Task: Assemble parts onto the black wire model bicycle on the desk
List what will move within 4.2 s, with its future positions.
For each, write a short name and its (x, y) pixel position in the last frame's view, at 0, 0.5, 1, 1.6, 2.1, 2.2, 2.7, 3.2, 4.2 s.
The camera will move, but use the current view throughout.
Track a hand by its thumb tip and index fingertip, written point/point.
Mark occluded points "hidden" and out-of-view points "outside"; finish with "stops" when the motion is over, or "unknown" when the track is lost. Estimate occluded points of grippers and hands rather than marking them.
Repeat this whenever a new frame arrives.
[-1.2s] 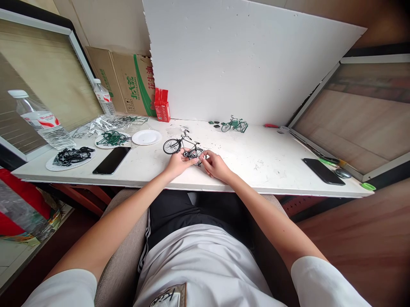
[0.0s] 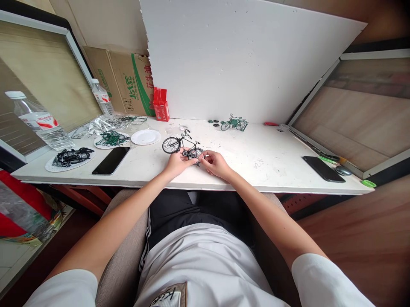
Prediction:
small screwdriver: (203, 158) (204, 158) (204, 158) (205, 158) (205, 158) (205, 158) (213, 154) (211, 156) (202, 154)
left hand: (199, 160)/(192, 151) (198, 160)/(192, 151) (198, 161)/(192, 152) (198, 160)/(192, 152) (198, 160)/(191, 151) (198, 160)/(191, 151) (198, 159)/(191, 151) (197, 157)/(189, 150) (191, 152)/(185, 147)
right hand: (199, 159)/(200, 161) (199, 159)/(200, 160) (199, 159)/(200, 161) (199, 159)/(200, 161) (199, 159)/(200, 160) (199, 158)/(200, 160) (211, 147)/(212, 151) (215, 155)/(212, 156) (203, 155)/(201, 155)

